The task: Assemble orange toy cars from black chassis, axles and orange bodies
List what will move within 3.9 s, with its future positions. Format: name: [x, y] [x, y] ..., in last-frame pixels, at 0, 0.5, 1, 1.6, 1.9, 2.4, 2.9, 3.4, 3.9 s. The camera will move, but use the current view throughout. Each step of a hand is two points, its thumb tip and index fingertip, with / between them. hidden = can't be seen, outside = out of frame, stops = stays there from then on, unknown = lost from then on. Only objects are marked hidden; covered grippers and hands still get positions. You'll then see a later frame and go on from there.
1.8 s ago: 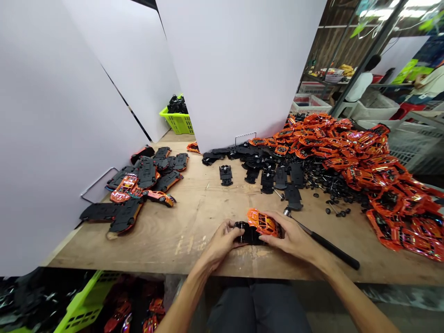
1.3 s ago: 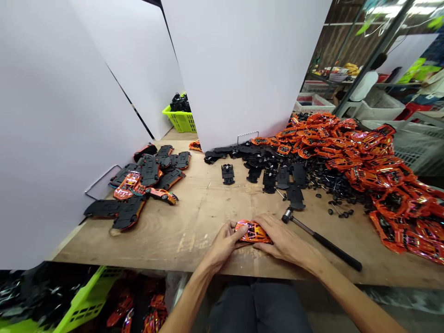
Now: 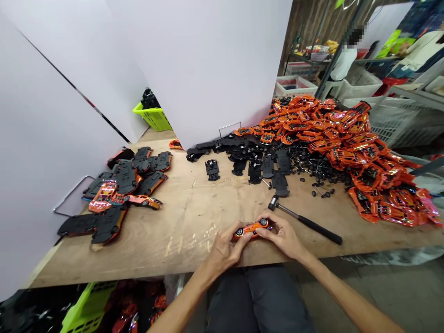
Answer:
black-handled hammer: [305, 221] [305, 221] [305, 221] [305, 221] [305, 221] [304, 219] [292, 227] [294, 235] [298, 234]
orange car body: [252, 228] [258, 229] [249, 218] [251, 228] [254, 227] [245, 228] [242, 245] stops
black car chassis: [250, 224] hidden hidden [251, 223] [252, 226] [254, 231] [244, 233] stops
left hand: [252, 237]/[254, 231] [261, 234]/[258, 232] [256, 229]/[251, 218] [249, 226]/[251, 229] [250, 228]/[253, 222] [259, 240]/[257, 236] [250, 231]/[239, 230] stops
right hand: [257, 230]/[257, 225] [257, 230]/[260, 222] [258, 232]/[261, 216] [260, 226]/[256, 223] [260, 225]/[259, 218] [288, 212]/[290, 211] [281, 226]/[266, 214] [286, 231]/[269, 219] [284, 227]/[271, 216]

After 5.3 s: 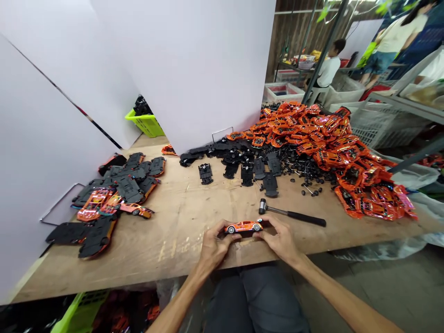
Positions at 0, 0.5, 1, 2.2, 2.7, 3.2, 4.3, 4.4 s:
orange car body: [244, 227] [242, 225] [242, 213] [103, 185] stops
black car chassis: [244, 233] [243, 232] [241, 219] [97, 184] stops
black car chassis: [205, 173] [205, 173] [205, 173] [205, 173] [211, 181] [237, 214] [233, 227] [233, 226]
left hand: [240, 234]/[237, 229] [240, 233]/[237, 224] [232, 217]/[231, 208] [201, 176]/[194, 177] [217, 181]/[211, 183] [229, 213]/[233, 210] [227, 223]/[222, 220] [227, 224]/[222, 221]
right hand: [255, 230]/[256, 221] [257, 230]/[258, 215] [254, 227]/[257, 217] [269, 188]/[269, 187] [280, 186]/[279, 185] [240, 217]/[239, 214] [309, 197]/[307, 201] [303, 200]/[305, 206]

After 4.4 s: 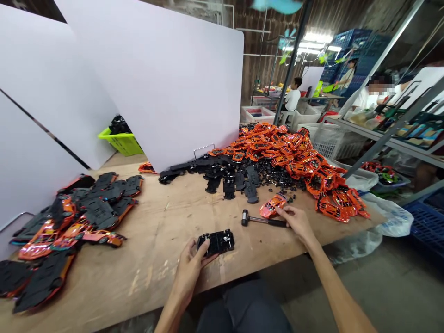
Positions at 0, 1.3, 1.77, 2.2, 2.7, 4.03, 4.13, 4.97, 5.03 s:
black car chassis: [216, 242] hidden [213, 235] [224, 241] [232, 235] hidden hidden hidden [227, 273]
orange car body: [273, 205] [211, 246] [215, 243] [225, 246] [232, 242] [228, 244] [228, 244] [220, 271] [220, 274]
left hand: [209, 240]/[204, 238] [206, 238]/[204, 245] [207, 243]/[201, 245] [225, 247]/[223, 248] [235, 250]/[229, 244] [224, 242]/[227, 244] [223, 242]/[226, 244] unknown
right hand: [278, 208]/[281, 214] [216, 256]/[209, 238] [220, 247]/[218, 227] [231, 245]/[230, 239] [232, 245]/[233, 235] [234, 244]/[234, 238] [234, 244]/[234, 238] [266, 226]/[265, 226] [264, 228]/[262, 229]

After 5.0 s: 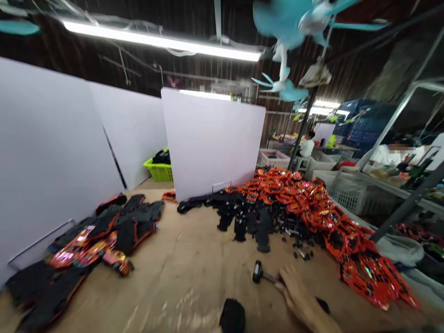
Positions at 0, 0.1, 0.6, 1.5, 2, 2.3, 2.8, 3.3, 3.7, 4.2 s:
black-handled hammer: [289, 288] [289, 286] [274, 303] [278, 295] [287, 283] stops
black car chassis: hidden outside outside outside [223, 301] [233, 301] [226, 297] [236, 295] [223, 284] [80, 247]
orange car body: [223, 297] [221, 301] outside outside [231, 274] [237, 277] [235, 259] [232, 268] [229, 275] hidden
right hand: [281, 282]/[279, 283] [278, 285]/[276, 286] [267, 309]/[247, 295] [272, 299]/[253, 285] [246, 315]/[250, 289] [247, 299]/[248, 285] [247, 296]/[240, 284] [248, 263]/[248, 255] [279, 283]/[276, 277] [279, 282]/[277, 271]

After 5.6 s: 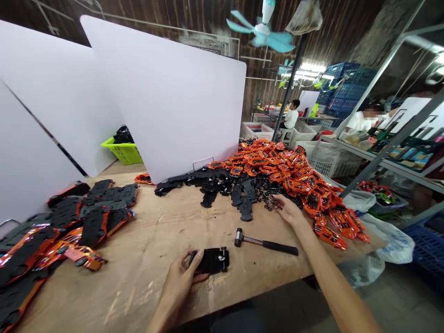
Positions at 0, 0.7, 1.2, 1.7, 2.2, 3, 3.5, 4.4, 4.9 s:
orange car body: [329, 235] [329, 235] [322, 231] [282, 232] [247, 236] [198, 267] [214, 272] [226, 270] [212, 253]
left hand: [206, 250]/[201, 252] [206, 256]/[203, 263] [200, 258]/[192, 266] [202, 258]/[193, 268] [188, 245]/[202, 263] [202, 257]/[194, 265] [213, 281]/[216, 270] [229, 277]/[223, 275] [216, 262]/[215, 252]
right hand: [272, 193]/[270, 199] [207, 283]/[199, 252] [320, 233]/[324, 225] [290, 218]/[297, 226] [251, 249]/[248, 228] [203, 284]/[201, 258] [223, 276]/[224, 265] [225, 276]/[229, 263] [224, 266]/[225, 252]

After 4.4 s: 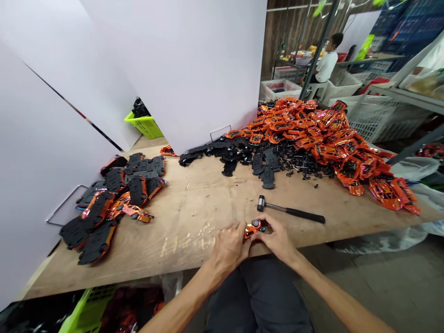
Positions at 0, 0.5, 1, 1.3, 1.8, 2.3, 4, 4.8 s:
black-handled hammer: [291, 211] [291, 211] [291, 211] [291, 211] [291, 211] [276, 210] [273, 222] [292, 214]
black car chassis: [239, 224] [237, 224] [238, 219] [236, 221] [233, 225] [229, 229] [231, 232] [235, 227]
orange car body: [251, 230] [237, 217] [235, 225] [237, 227] [229, 226] [220, 225] [226, 246] [231, 224]
left hand: [254, 235]/[248, 233] [242, 224]/[240, 215] [237, 226]/[237, 227] [235, 227]/[239, 227] unknown
right hand: [250, 234]/[254, 225] [249, 227]/[250, 215] [247, 226]/[244, 222] [247, 227]/[246, 222] [270, 207]/[269, 198] [274, 213]/[268, 203] [271, 223]/[255, 214] [253, 224]/[248, 213]

